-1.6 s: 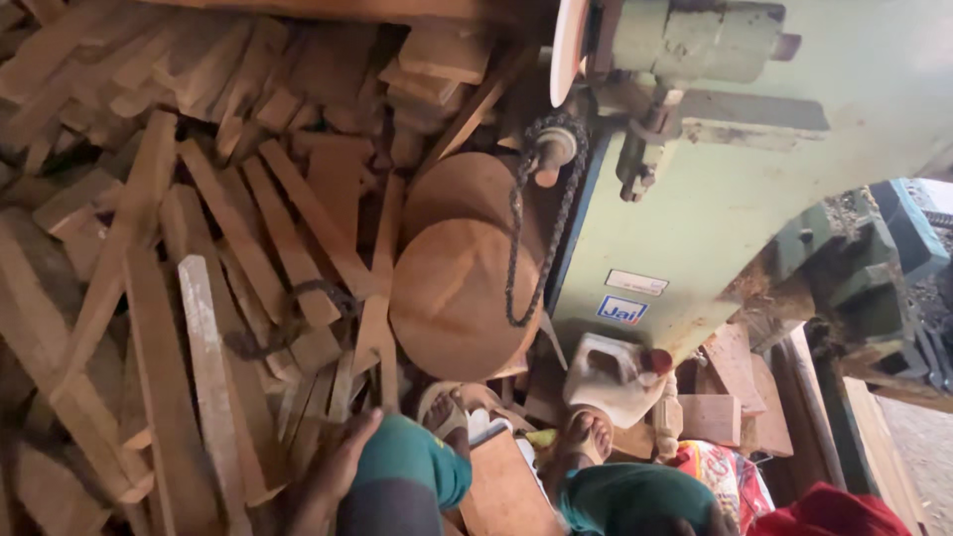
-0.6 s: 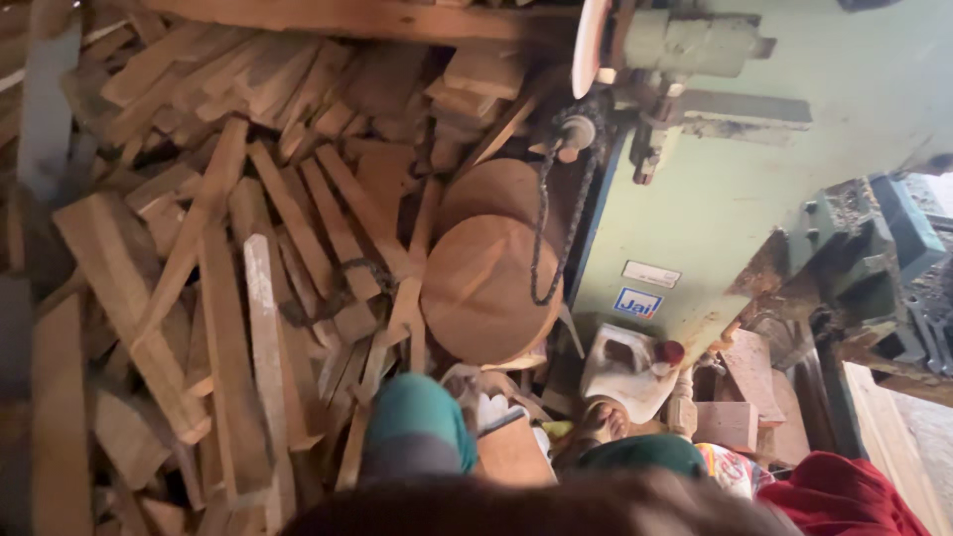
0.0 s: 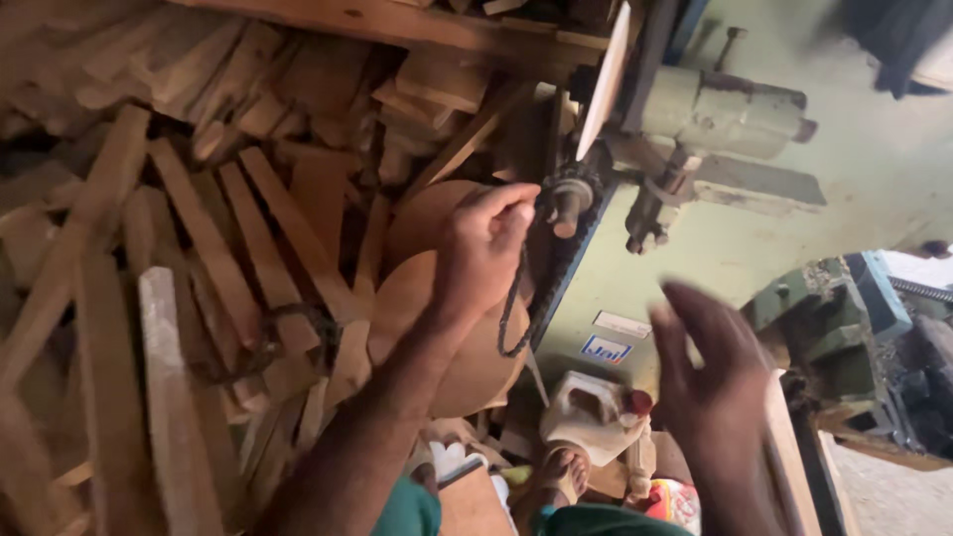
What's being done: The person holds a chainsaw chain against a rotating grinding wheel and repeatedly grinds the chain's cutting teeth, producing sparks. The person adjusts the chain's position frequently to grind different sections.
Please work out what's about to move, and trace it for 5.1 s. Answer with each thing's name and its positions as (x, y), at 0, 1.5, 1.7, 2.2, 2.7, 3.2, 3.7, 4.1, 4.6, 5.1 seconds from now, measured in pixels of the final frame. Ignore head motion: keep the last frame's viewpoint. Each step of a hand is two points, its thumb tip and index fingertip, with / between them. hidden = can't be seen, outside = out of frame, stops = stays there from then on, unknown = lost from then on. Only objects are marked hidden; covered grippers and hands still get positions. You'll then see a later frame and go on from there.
dark cutting chain loop: (545, 261) (533, 283) stops
left hand: (529, 204)/(534, 185) (544, 181)/(549, 172) (546, 182)/(550, 173) (543, 182)/(546, 176) (543, 183)/(549, 175) (540, 187)/(543, 179) (548, 184)/(548, 177) (549, 180)/(549, 173) (547, 181)/(541, 176) (541, 182)/(543, 174)
right hand: (660, 316)/(676, 291) (575, 184)/(582, 176) (576, 184)/(582, 181) (578, 182)/(582, 179) (576, 188)/(583, 180) (570, 191)/(576, 175) (573, 188)/(576, 180) (578, 184)/(581, 177) (577, 180)/(580, 174) (573, 186)/(576, 178)

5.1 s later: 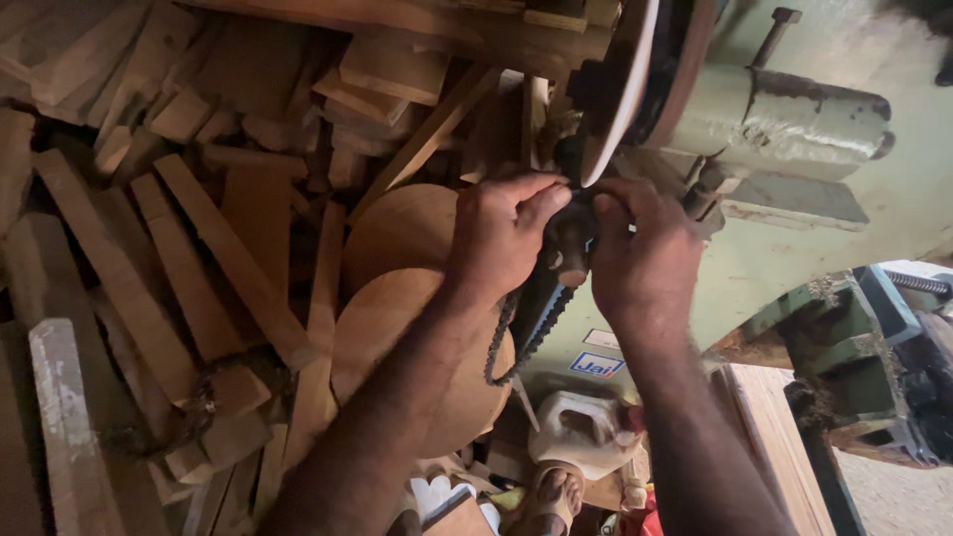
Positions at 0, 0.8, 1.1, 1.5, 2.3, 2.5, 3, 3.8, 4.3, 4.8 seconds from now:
left hand: (564, 188)/(563, 176) (569, 189)/(570, 178) (572, 185)/(574, 174) (574, 183)/(577, 179) (556, 201)/(556, 185) (561, 191)/(565, 178) (566, 184)/(568, 170) (565, 185)/(565, 170) (548, 207)/(548, 186) (562, 191)/(565, 175)

